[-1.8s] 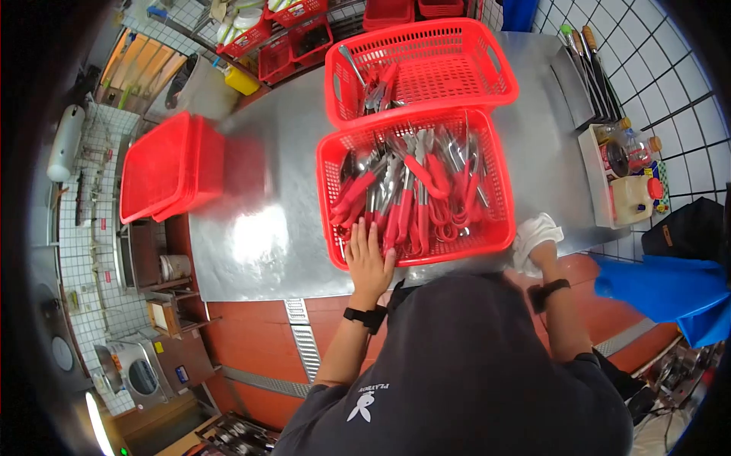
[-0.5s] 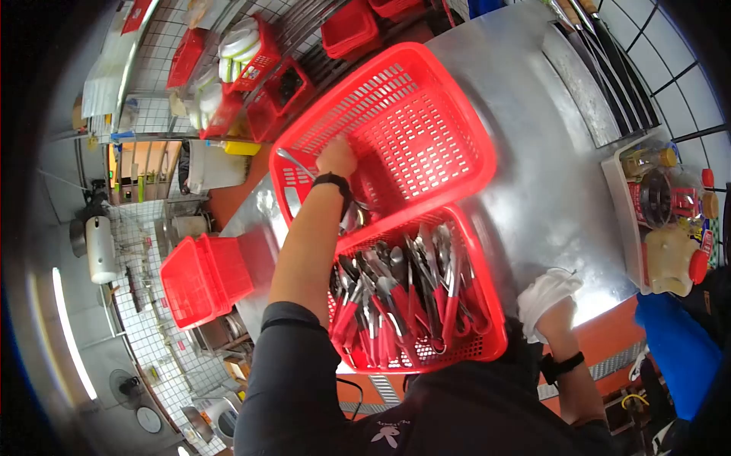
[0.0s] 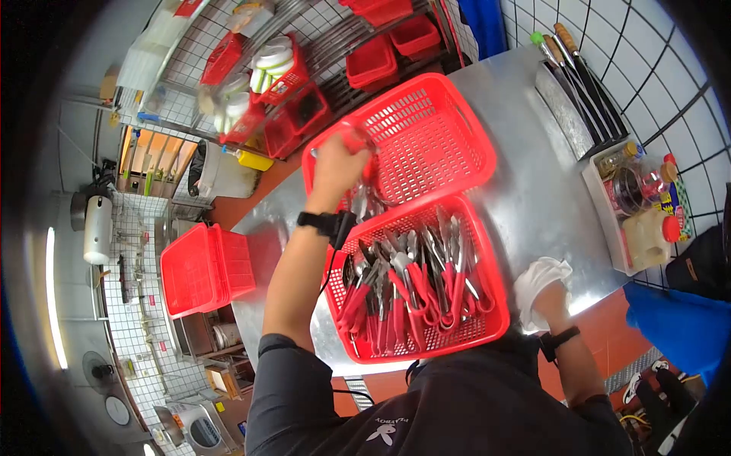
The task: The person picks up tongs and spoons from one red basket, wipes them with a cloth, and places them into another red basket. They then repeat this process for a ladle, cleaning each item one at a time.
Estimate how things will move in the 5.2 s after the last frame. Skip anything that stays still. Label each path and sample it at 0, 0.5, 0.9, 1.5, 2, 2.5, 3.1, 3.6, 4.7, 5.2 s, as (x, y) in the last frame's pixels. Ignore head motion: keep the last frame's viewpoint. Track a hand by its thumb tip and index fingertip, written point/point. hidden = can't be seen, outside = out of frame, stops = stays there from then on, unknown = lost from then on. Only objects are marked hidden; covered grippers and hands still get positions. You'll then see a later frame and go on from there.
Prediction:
white cloth: (539, 285) (539, 283) (539, 288) (459, 325) (456, 311) (415, 384) (527, 302) (566, 288) (560, 289) (557, 295)
red-handled steel tongs: (359, 154) (358, 307) (261, 345) (401, 317) (463, 348) (442, 318) (449, 351) (438, 338) (454, 274) (458, 272)
left hand: (364, 149)/(353, 146) (312, 330)/(327, 333) (267, 413)/(281, 401) (405, 396)/(401, 395) (417, 401)/(413, 390) (425, 397)/(425, 384) (415, 401)/(405, 393) (412, 401)/(408, 389) (468, 331)/(456, 319) (445, 348)/(439, 328)
right hand: (529, 281)/(535, 279) (527, 288)/(530, 279) (526, 293)/(531, 287) (460, 346)/(448, 325) (464, 305)/(462, 289) (399, 379)/(396, 361) (538, 284)/(528, 272) (592, 273)/(579, 274) (548, 283)/(559, 281) (544, 288)/(559, 280)

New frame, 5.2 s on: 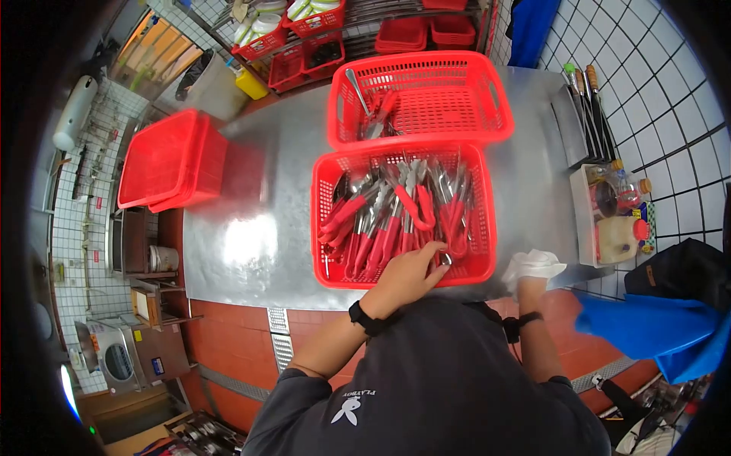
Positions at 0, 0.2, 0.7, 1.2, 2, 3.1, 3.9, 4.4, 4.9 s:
white cloth: (532, 267) (533, 267) (535, 260) (531, 264) (535, 264) (521, 252) (521, 282) (542, 263) (423, 272)
red-handled steel tongs: (383, 114) (383, 114) (383, 114) (400, 118) (341, 180) (279, 249) (249, 222) (258, 246) (415, 241)
left hand: (446, 269)/(442, 248) (423, 249)/(422, 233) (395, 106)/(391, 100) (409, 107)/(408, 90) (328, 195)/(327, 188) (384, 299)/(386, 287) (276, 232)/(262, 231) (271, 261)/(278, 270) (397, 304)/(395, 275)
right hand: (524, 256)/(535, 255) (528, 253)/(527, 255) (538, 249)/(548, 245) (530, 258)/(550, 250) (541, 251)/(541, 254) (531, 235)/(525, 229) (525, 261)/(525, 257) (553, 249)/(546, 244) (404, 267)/(398, 249)

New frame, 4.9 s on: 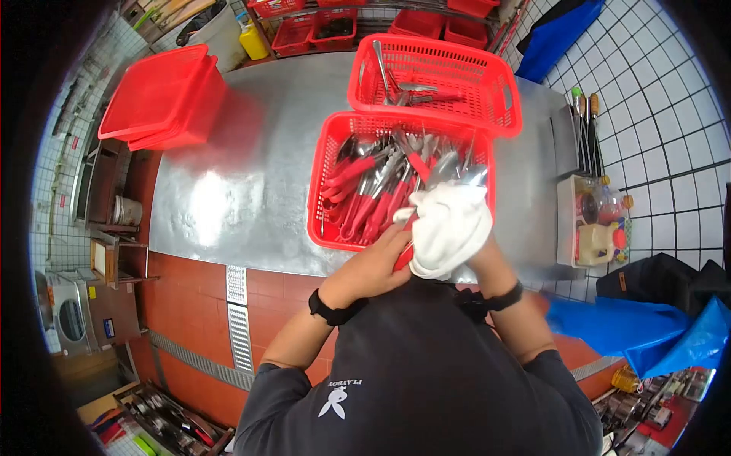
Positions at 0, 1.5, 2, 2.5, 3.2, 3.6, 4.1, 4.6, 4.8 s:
white cloth: (449, 228) (503, 248) (504, 245) (503, 246) (504, 246) (504, 245) (503, 244) (512, 243) (513, 241)
red-handled steel tongs: (440, 199) (335, 190) (336, 172) (333, 157) (339, 155) stops
left hand: (409, 263)/(412, 232) (326, 236)/(317, 223) (331, 213)/(318, 187) (327, 170)/(314, 159) (331, 221)/(323, 202) (335, 223)/(315, 195) (344, 207)/(322, 179) (353, 134)/(339, 103) (433, 83)/(442, 73)
right hand: (430, 221)/(428, 202) (491, 239)/(497, 229) (484, 239)/(493, 229) (487, 238)/(497, 231) (486, 237)/(496, 232) (486, 239)/(494, 230) (492, 241)/(501, 232) (505, 239)/(522, 233) (511, 235)/(528, 233)

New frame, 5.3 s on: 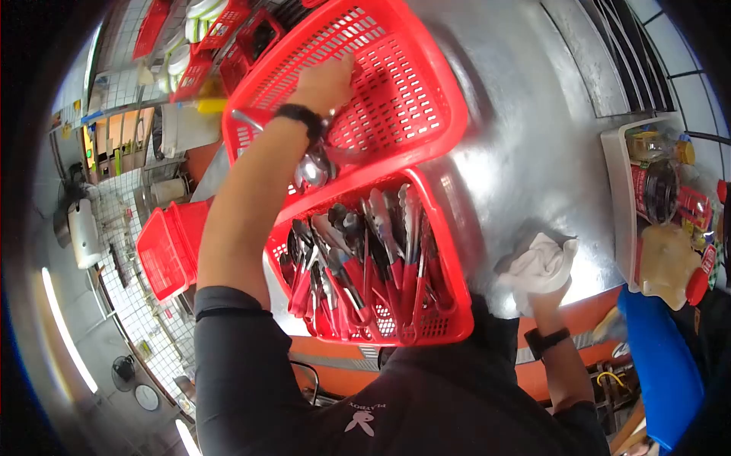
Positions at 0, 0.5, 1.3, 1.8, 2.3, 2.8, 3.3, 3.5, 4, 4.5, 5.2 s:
white cloth: (539, 266) (540, 259) (399, 368) (424, 381) (382, 387) (433, 391) (413, 410) (378, 406) (482, 347) (529, 320) (534, 309)
red-handled steel tongs: (333, 108) (173, 214) (374, 409) (376, 420) (378, 420) (350, 386) (377, 391) (380, 393) (370, 365) (339, 343) (347, 345)
left hand: (345, 84)/(344, 66) (186, 282)/(170, 274) (375, 412)/(375, 402) (366, 412)/(356, 407) (362, 411)/(353, 406) (356, 404)/(352, 395) (368, 403)/(365, 393) (370, 402)/(367, 392) (359, 392)/(357, 381) (335, 380)/(327, 368) (332, 367)/(317, 352)
right hand: (529, 263)/(557, 244) (526, 257)/(556, 239) (399, 371)/(400, 348) (420, 383)/(416, 367) (386, 396)/(396, 393) (437, 401)/(440, 378) (400, 407)/(400, 394) (366, 400)/(364, 388) (502, 347)/(503, 333) (515, 311)/(528, 311) (511, 302)/(551, 289)

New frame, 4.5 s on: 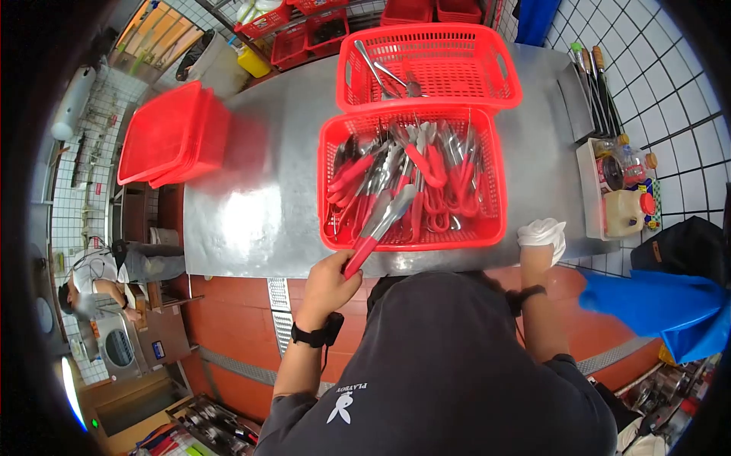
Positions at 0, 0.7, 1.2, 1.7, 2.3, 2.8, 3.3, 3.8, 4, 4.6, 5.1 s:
white cloth: (543, 236) (543, 235) (542, 233) (541, 229) (541, 229) (540, 231) (541, 232) (541, 231) (541, 230) (541, 226) (536, 212)
red-handled steel tongs: (379, 228) (393, 220) (390, 218) (398, 219) (414, 212) (417, 204) (404, 200) (411, 183) (424, 169) (420, 187) (428, 187)
left hand: (358, 273)/(355, 255) (380, 235)/(373, 211) (380, 222)/(370, 202) (397, 211)/(392, 197) (406, 237)/(412, 228) (406, 234)/(411, 222) (391, 232)/(399, 220) (413, 188)/(411, 173) (422, 196)/(420, 168) (415, 191)/(412, 169) (398, 62)/(408, 60)
right hand: (532, 229)/(542, 228) (525, 229)/(554, 216) (523, 228)/(535, 227) (522, 223)/(530, 223) (520, 223)/(533, 225) (520, 226)/(535, 227) (523, 226)/(540, 224) (521, 226)/(538, 222) (521, 226)/(537, 221) (522, 222)/(532, 226) (518, 212)/(527, 207)

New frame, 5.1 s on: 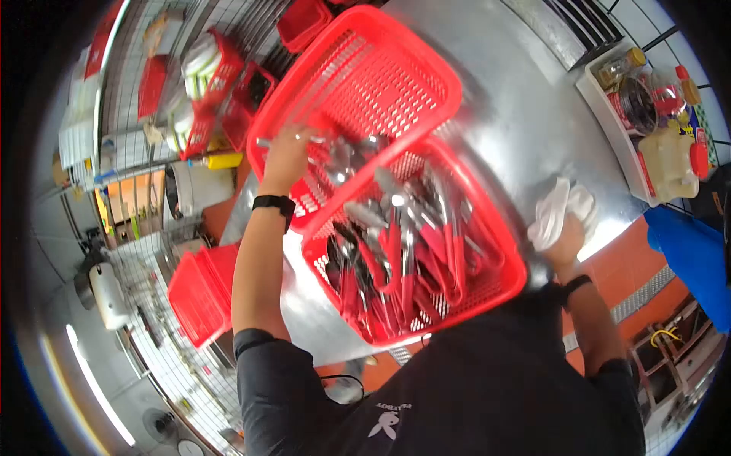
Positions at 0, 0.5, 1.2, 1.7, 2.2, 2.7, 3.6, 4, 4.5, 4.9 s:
white cloth: (560, 213) (561, 212) (565, 216) (429, 393) (448, 350) (437, 358) (448, 366) (565, 275) (564, 230) (565, 229)
red-handled steel tongs with broad tips: (320, 148) (302, 122) (274, 371) (396, 365) (408, 352) (389, 344) (458, 366) (421, 353) (364, 336) (353, 327)
left hand: (304, 148)/(311, 134) (287, 140)/(286, 127) (277, 382)/(284, 370) (398, 381)/(381, 378) (413, 384)/(398, 370) (415, 374)/(391, 360) (440, 389)/(440, 378) (421, 380)/(414, 370) (383, 362)/(351, 348) (371, 346)/(338, 336)
right hand: (537, 223)/(546, 213) (539, 222)/(548, 216) (544, 221)/(555, 212) (442, 398)/(423, 380) (424, 343)/(423, 329) (423, 360)/(415, 327) (439, 364)/(428, 350) (569, 265)/(566, 238) (547, 234)/(549, 229) (545, 236)/(545, 228)

